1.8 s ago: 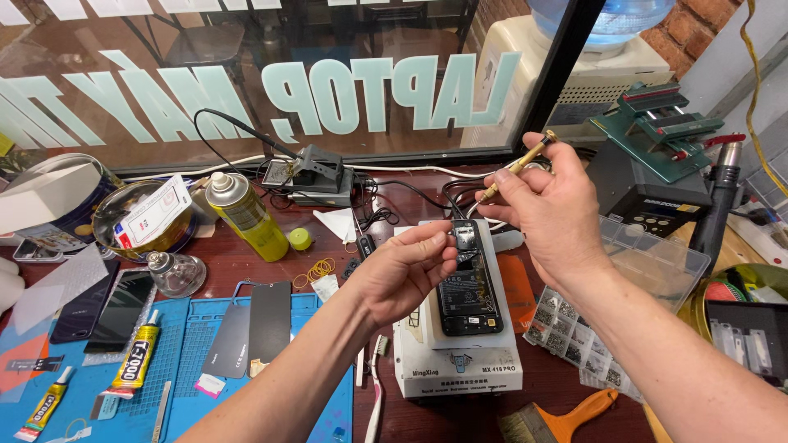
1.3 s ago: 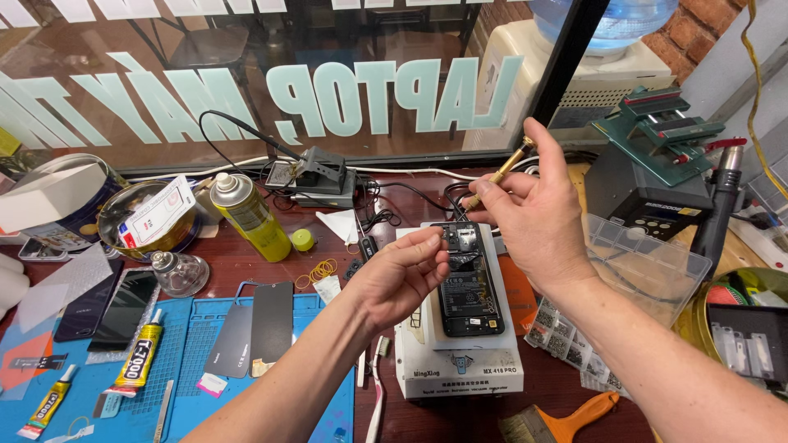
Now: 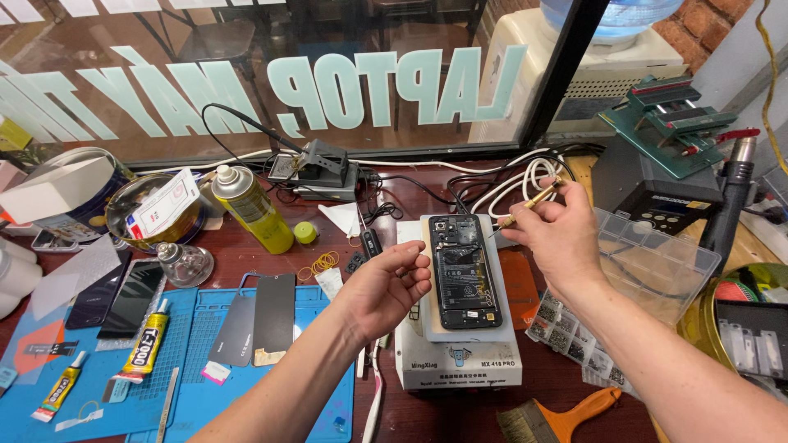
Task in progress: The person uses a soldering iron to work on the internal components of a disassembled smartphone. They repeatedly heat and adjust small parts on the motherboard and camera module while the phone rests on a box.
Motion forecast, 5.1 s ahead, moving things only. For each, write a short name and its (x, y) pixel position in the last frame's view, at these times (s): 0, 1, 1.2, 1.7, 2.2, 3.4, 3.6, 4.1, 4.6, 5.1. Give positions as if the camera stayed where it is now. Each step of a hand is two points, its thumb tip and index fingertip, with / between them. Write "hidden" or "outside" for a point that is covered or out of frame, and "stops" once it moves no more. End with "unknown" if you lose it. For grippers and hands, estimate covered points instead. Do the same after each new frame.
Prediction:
gold precision screwdriver: (531, 203) (352, 236) (356, 245) (345, 202) (420, 181) (459, 194) (457, 200) (469, 203) stops
phone camera lens cover: hidden hidden hidden (329, 228) (397, 211) (452, 228) stops
left hand: (415, 245)/(420, 247) (266, 241)/(280, 227) (250, 234)/(273, 230) (279, 239)/(289, 243) (387, 219)/(390, 228) (423, 228)/(424, 234) (429, 228)/(429, 233) (444, 232)/(429, 236) stops
right hand: (517, 205)/(538, 183) (348, 258)/(353, 241) (357, 261)/(364, 250) (335, 218)/(341, 218) (414, 189)/(412, 200) (450, 214)/(446, 212) (446, 217)/(444, 214) (454, 224)/(453, 205) (454, 227)/(458, 216) (452, 228)/(456, 217)

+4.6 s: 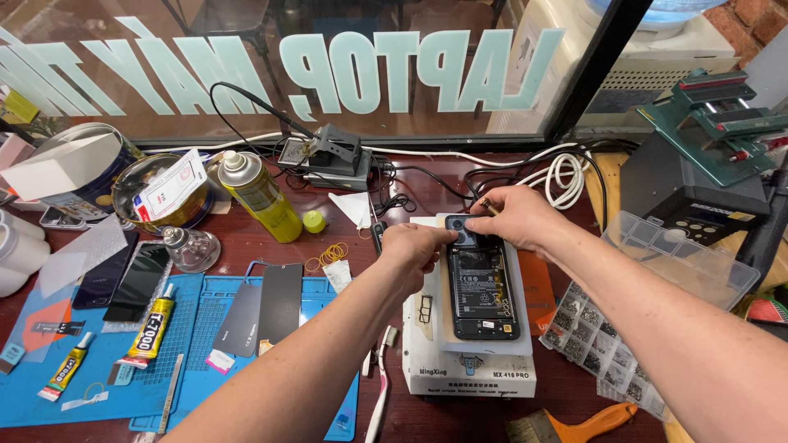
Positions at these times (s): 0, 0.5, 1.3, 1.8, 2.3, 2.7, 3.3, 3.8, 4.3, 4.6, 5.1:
gold precision screwdriver: (490, 207) (491, 209) (498, 204) (498, 207) (511, 204) (523, 146) (482, 169) (470, 180) (490, 171) (500, 179) (490, 184)
left hand: (457, 235)/(442, 238) (456, 237)/(439, 238) (457, 228)/(442, 240) (461, 240)/(445, 243) (406, 211)/(428, 215) (419, 205)/(446, 191) (426, 213)/(442, 208) (427, 211)/(446, 204) (418, 215)/(438, 213) (426, 222)/(427, 228) (444, 213)/(440, 221)
right hand: (469, 230)/(474, 218) (467, 231)/(472, 219) (472, 225)/(476, 220) (471, 243)/(475, 218) (492, 213)/(498, 212) (531, 132)/(524, 132) (464, 176)/(490, 115) (458, 188)/(477, 127) (476, 173)/(505, 126) (487, 174)/(519, 137) (478, 183)/(506, 142)

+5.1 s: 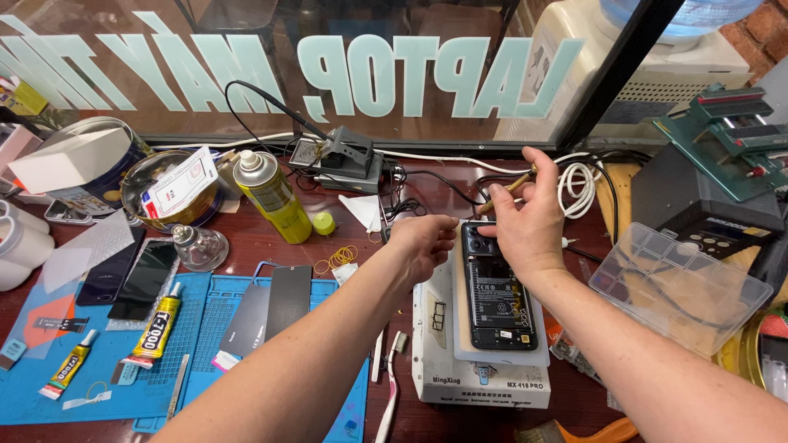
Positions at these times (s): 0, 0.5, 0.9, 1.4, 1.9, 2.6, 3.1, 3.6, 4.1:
gold precision screwdriver: (506, 192) (502, 192) (503, 191) (503, 193) (507, 192) (481, 191) (466, 197) (468, 198) (467, 188)
left hand: (455, 219)/(450, 227) (460, 219)/(452, 225) (459, 218)/(451, 225) (460, 220)/(455, 228) (459, 218)/(454, 226) (462, 222)/(454, 227) (462, 223)/(455, 229) (426, 219)/(437, 213) (429, 215)/(429, 224)
right hand: (493, 190)/(524, 150) (487, 192)/(517, 148) (488, 190)/(519, 149) (488, 193)/(519, 154) (493, 191)/(525, 155) (469, 195)/(478, 160) (467, 204)/(466, 192) (478, 197)/(467, 190) (463, 200)/(470, 180)

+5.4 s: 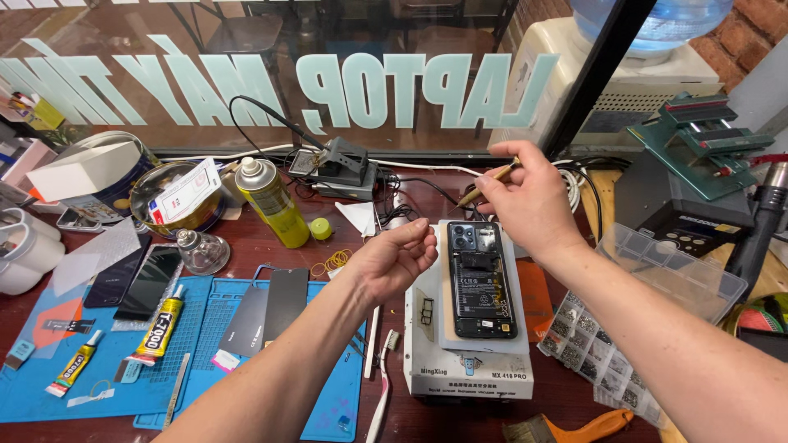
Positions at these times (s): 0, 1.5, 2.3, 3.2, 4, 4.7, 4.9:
gold precision screwdriver: (489, 182) (491, 183) (484, 193) (476, 200) (472, 212) (478, 214) (486, 215)
left hand: (419, 220)/(422, 227) (420, 208)/(429, 227) (421, 212)/(429, 227) (436, 225)/(446, 241) (450, 246)/(449, 255) (448, 248)/(445, 252) (451, 257)/(447, 246)
right hand: (480, 178)/(489, 152) (484, 179)/(495, 151) (477, 188)/(488, 162) (469, 196)/(472, 173) (469, 210)/(464, 185) (473, 212)/(474, 188) (482, 208)/(487, 187)

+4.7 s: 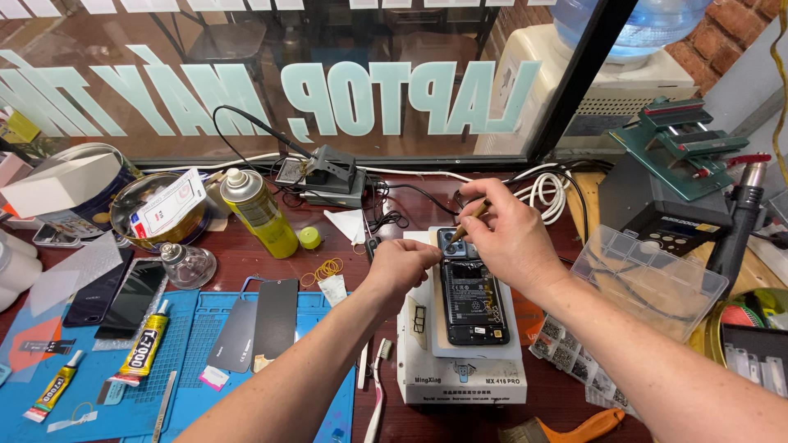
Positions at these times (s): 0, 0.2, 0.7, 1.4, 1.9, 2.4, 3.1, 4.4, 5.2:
gold precision screwdriver: (469, 221) (477, 223) (478, 225) (479, 225) (476, 227) (474, 226) (450, 223) (446, 215) (468, 199)
left hand: (440, 255)/(437, 259) (443, 264)/(438, 253) (444, 263)/(440, 262) (444, 264)/(440, 264) (445, 264)/(440, 261) (436, 263)/(432, 263) (432, 257)/(431, 262) (402, 227)/(425, 238) (400, 228)/(428, 233)
right hand: (464, 220)/(464, 196) (473, 216)/(477, 195) (472, 223)/(478, 204) (473, 223)/(477, 204) (470, 221)/(473, 202) (467, 224)/(467, 200) (442, 232)/(443, 211) (438, 225)/(439, 211) (454, 211)/(458, 164)

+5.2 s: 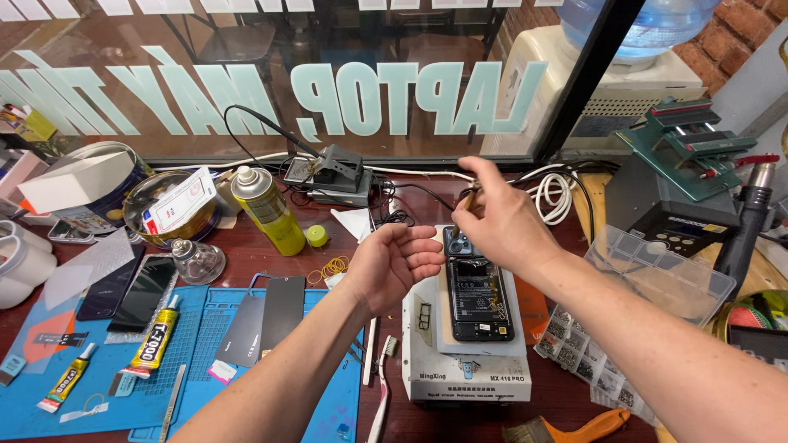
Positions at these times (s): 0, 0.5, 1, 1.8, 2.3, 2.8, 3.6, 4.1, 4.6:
gold precision screwdriver: (472, 197) (495, 176) (487, 194) (497, 188) (498, 188) (496, 188) (498, 218) (493, 221) (483, 218)
left hand: (404, 226)/(432, 231) (410, 203)/(450, 215) (429, 209)/(459, 214) (440, 221)/(450, 222) (437, 220)/(449, 220) (438, 220)/(448, 223) (420, 221)/(439, 231) (417, 224)/(436, 233) (414, 223)/(434, 232)
right hand: (458, 209)/(462, 162) (486, 173)/(508, 132) (475, 196)/(492, 160) (487, 185)/(508, 153) (488, 184)/(509, 152) (486, 187)/(508, 155) (490, 221)/(499, 184) (482, 227)/(490, 188) (468, 225)/(475, 203)

